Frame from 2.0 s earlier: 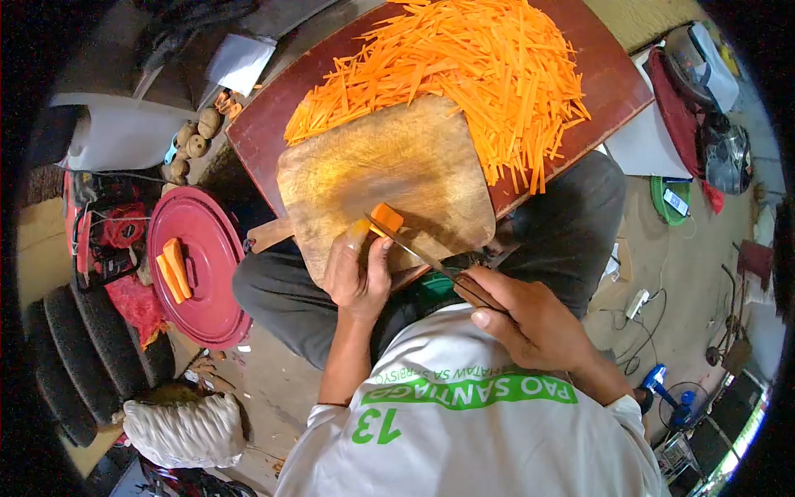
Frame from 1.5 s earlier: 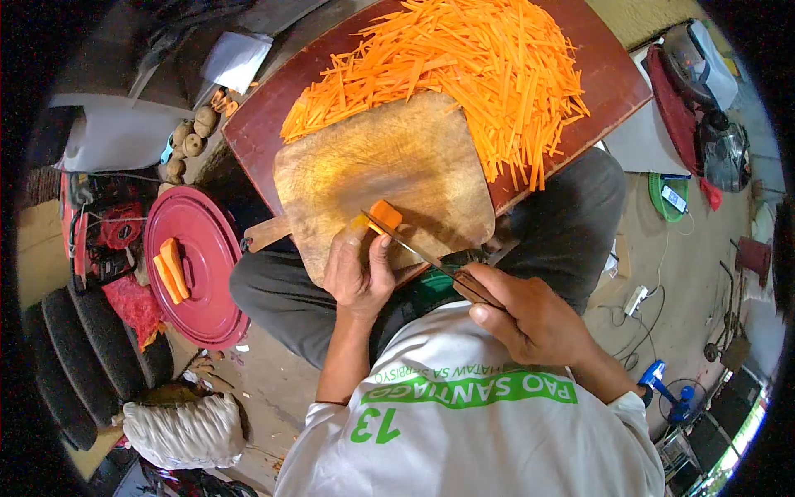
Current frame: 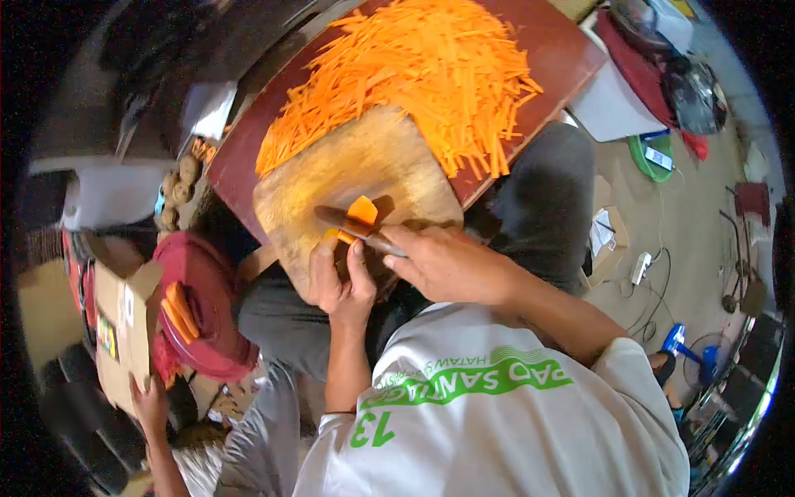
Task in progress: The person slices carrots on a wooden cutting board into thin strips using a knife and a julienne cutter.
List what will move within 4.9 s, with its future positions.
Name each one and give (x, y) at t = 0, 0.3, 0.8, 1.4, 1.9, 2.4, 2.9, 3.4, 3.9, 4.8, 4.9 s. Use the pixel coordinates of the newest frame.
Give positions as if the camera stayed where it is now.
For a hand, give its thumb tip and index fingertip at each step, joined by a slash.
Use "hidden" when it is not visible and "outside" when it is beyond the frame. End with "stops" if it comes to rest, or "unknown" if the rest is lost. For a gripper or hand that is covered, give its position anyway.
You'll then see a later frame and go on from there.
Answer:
cleaver with patterned blade: (370, 236) (384, 232) (396, 166) (406, 161) (397, 160) (398, 160) (393, 160) (382, 160) (386, 163) (418, 182) (430, 185)
short peeled carrot piece: (359, 216) (374, 202) (376, 205) (376, 208) (376, 209) (373, 210) (374, 209) stops
left hand: (350, 240)/(339, 232) (362, 233)/(345, 221) (380, 225)/(366, 208) (379, 220)/(367, 200) (382, 217)/(367, 201) (381, 213)/(364, 201) (381, 216)/(368, 202) (382, 218)/(362, 206) (380, 216)/(361, 207) (357, 220)/(329, 205) (378, 227)/(355, 208)
right hand: (391, 264)/(385, 237) (401, 255)/(387, 230) (419, 200)/(405, 179) (415, 198)/(405, 182) (408, 205)/(396, 182) (411, 201)/(400, 182) (409, 199)/(399, 178) (403, 204)/(390, 173) (402, 202)/(391, 172) (448, 218)/(433, 189) (453, 226)/(439, 192)

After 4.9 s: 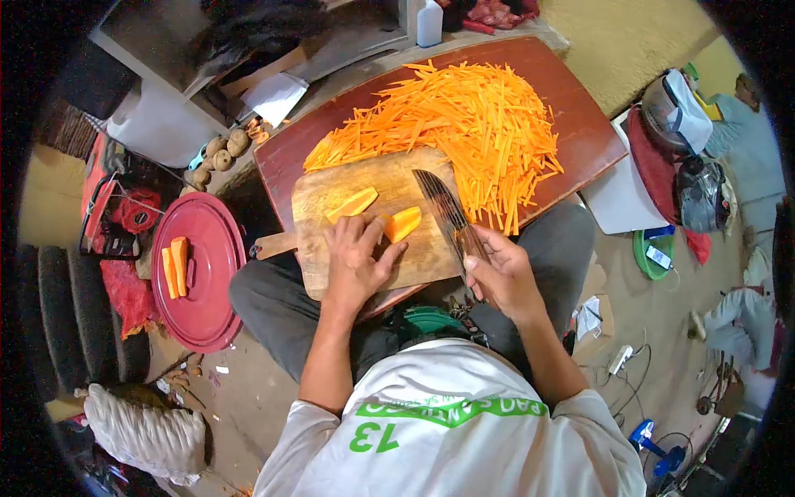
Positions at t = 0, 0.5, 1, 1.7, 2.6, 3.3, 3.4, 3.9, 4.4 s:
cleaver with patterned blade: (455, 220) (431, 244) (419, 244) (435, 258) (430, 259) (409, 244) (421, 255) (422, 265) (421, 263)
left hand: (400, 245)/(385, 222) (418, 263)/(413, 247) (415, 259)/(413, 244) (411, 259)/(413, 240) (408, 262)/(412, 243) (408, 261)/(410, 245) (403, 263)/(406, 247) (394, 271)/(405, 246) (387, 276)/(401, 249)
right hand: (465, 258)/(460, 229) (438, 272)/(430, 245) (441, 277)/(435, 249) (456, 307)/(454, 268) (442, 296)/(440, 264) (424, 274)/(422, 246) (433, 287)/(430, 257) (434, 300)/(432, 268) (435, 297)/(432, 266)

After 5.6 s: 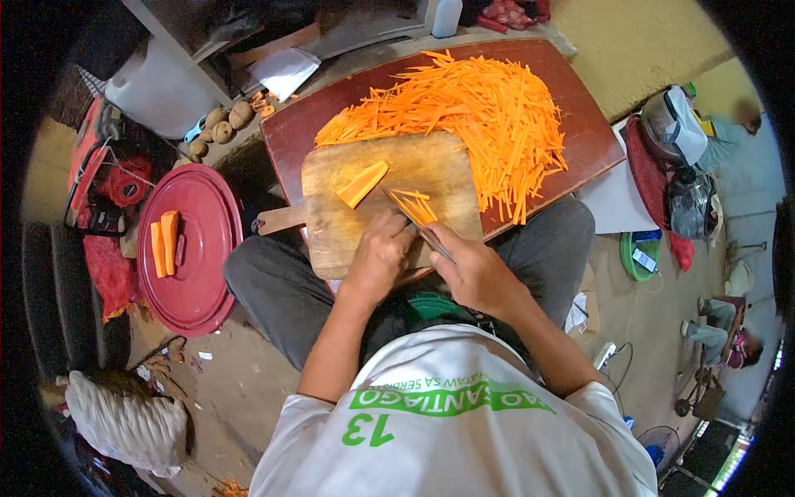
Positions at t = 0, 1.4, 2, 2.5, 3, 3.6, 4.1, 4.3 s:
cleaver with patterned blade: (421, 230) (418, 227) (426, 248) (430, 244) (444, 238) (447, 245) (441, 239) (440, 240)
right hand: (435, 256)/(431, 227) (432, 256)/(429, 226) (436, 281)/(436, 249) (442, 273)/(438, 239) (461, 271)/(457, 243) (464, 278)/(458, 248) (455, 271)/(451, 241) (457, 274)/(454, 245)

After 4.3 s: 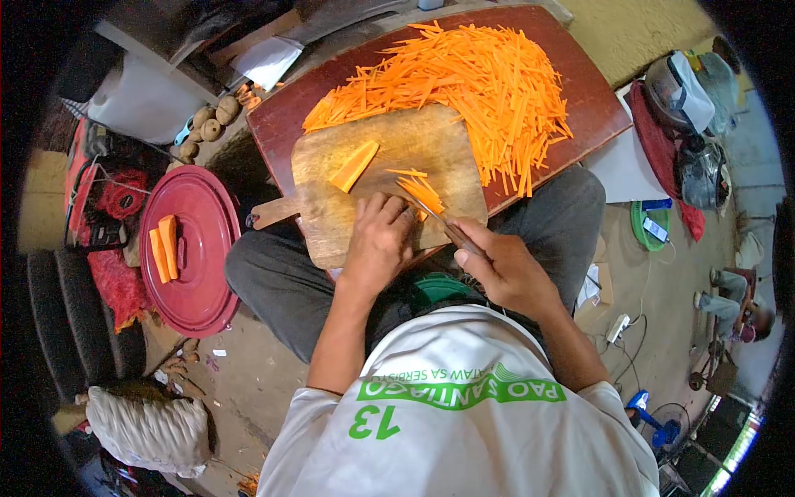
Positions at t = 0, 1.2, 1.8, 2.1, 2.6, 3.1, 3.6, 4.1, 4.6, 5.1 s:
cleaver with patterned blade: (440, 220) (436, 220) (423, 213) (421, 215) (452, 209) (449, 200) (441, 207) (442, 200) (446, 220) (434, 232)
short peeled carrot piece: (420, 200) (416, 198) (417, 194) (417, 194) (419, 197) (430, 171) stops
tapered peeled carrot piece: (354, 166) (354, 166) (354, 166) (354, 166) (354, 166) (361, 163) (366, 168) (378, 188) (402, 199) (402, 200)
left hand: (405, 244)/(413, 215) (407, 236)/(411, 214) (408, 237)/(410, 217) (409, 239)/(412, 216) (399, 222)/(400, 200) (372, 190)/(357, 166) (374, 182)/(360, 164) (373, 209)/(360, 178) (405, 230)/(400, 200) (411, 241)/(406, 211)
right hand: (460, 256)/(455, 225) (456, 251)/(445, 226) (445, 241)/(435, 214) (439, 245)/(434, 219) (477, 244)/(470, 225) (463, 228)/(453, 201) (456, 213)/(438, 201) (451, 212)/(434, 196) (464, 250)/(453, 218) (456, 276)/(452, 238)

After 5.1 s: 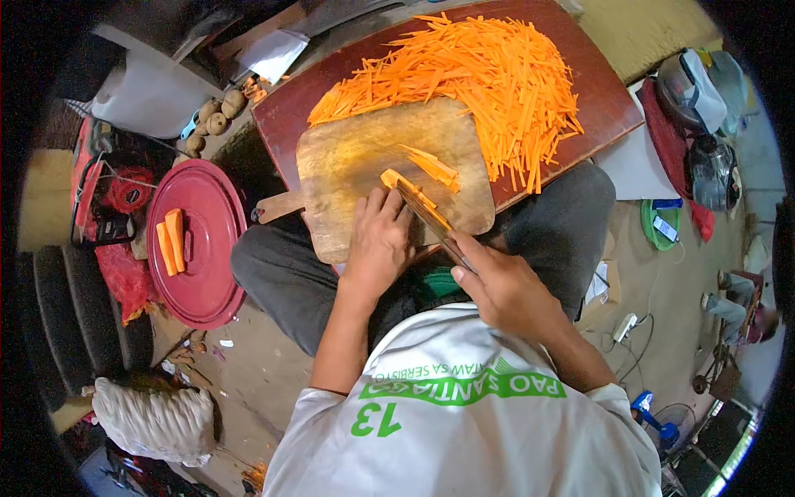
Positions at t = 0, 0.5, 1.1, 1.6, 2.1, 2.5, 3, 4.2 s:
cleaver with patterned blade: (439, 229) (431, 217) (427, 221) (420, 220) (415, 218) (418, 222) (409, 220) (403, 197)
left hand: (416, 237)/(411, 206) (418, 237)/(414, 204) (405, 228)/(412, 202) (403, 229)/(410, 205) (405, 230)/(408, 208) (402, 234)/(407, 212) (405, 234)/(404, 214) (394, 233)/(399, 215)
right hand: (461, 274)/(457, 235) (447, 251)/(441, 223) (443, 252)/(437, 220) (437, 251)/(432, 220) (432, 249)/(430, 224) (431, 255)/(432, 228) (423, 246)/(419, 221) (424, 226)/(416, 201)

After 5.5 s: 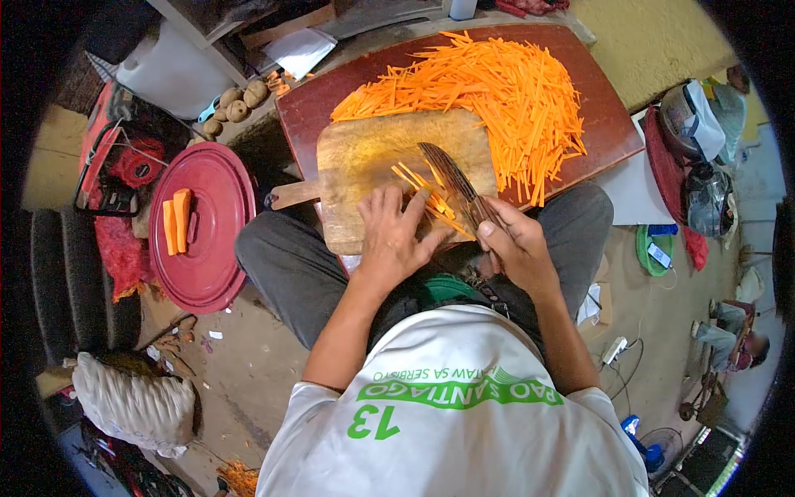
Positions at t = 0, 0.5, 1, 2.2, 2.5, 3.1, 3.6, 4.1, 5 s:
cleaver with patterned blade: (466, 193) (467, 205) (465, 180) (462, 195) (484, 194) (480, 203) (508, 128) (466, 160) (450, 163)
wooden cutting board: (407, 180) (407, 180) (407, 180) (407, 180) (408, 182) (408, 181) (407, 180) (405, 181) (390, 182)
left hand: (443, 227)/(429, 190) (413, 204)/(402, 184) (373, 188)/(366, 186) (445, 180)/(431, 140) (457, 151)/(455, 111) (397, 141)/(387, 116) (357, 191)/(344, 174) (356, 191)/(346, 175) (188, 202)/(168, 184)
right hand: (481, 224)/(471, 206) (483, 241)/(473, 219) (485, 199)/(477, 180) (481, 238)/(469, 204) (498, 234)/(484, 204) (500, 236)/(489, 205) (523, 134)/(509, 123) (482, 180)/(476, 164) (468, 181)/(463, 166)

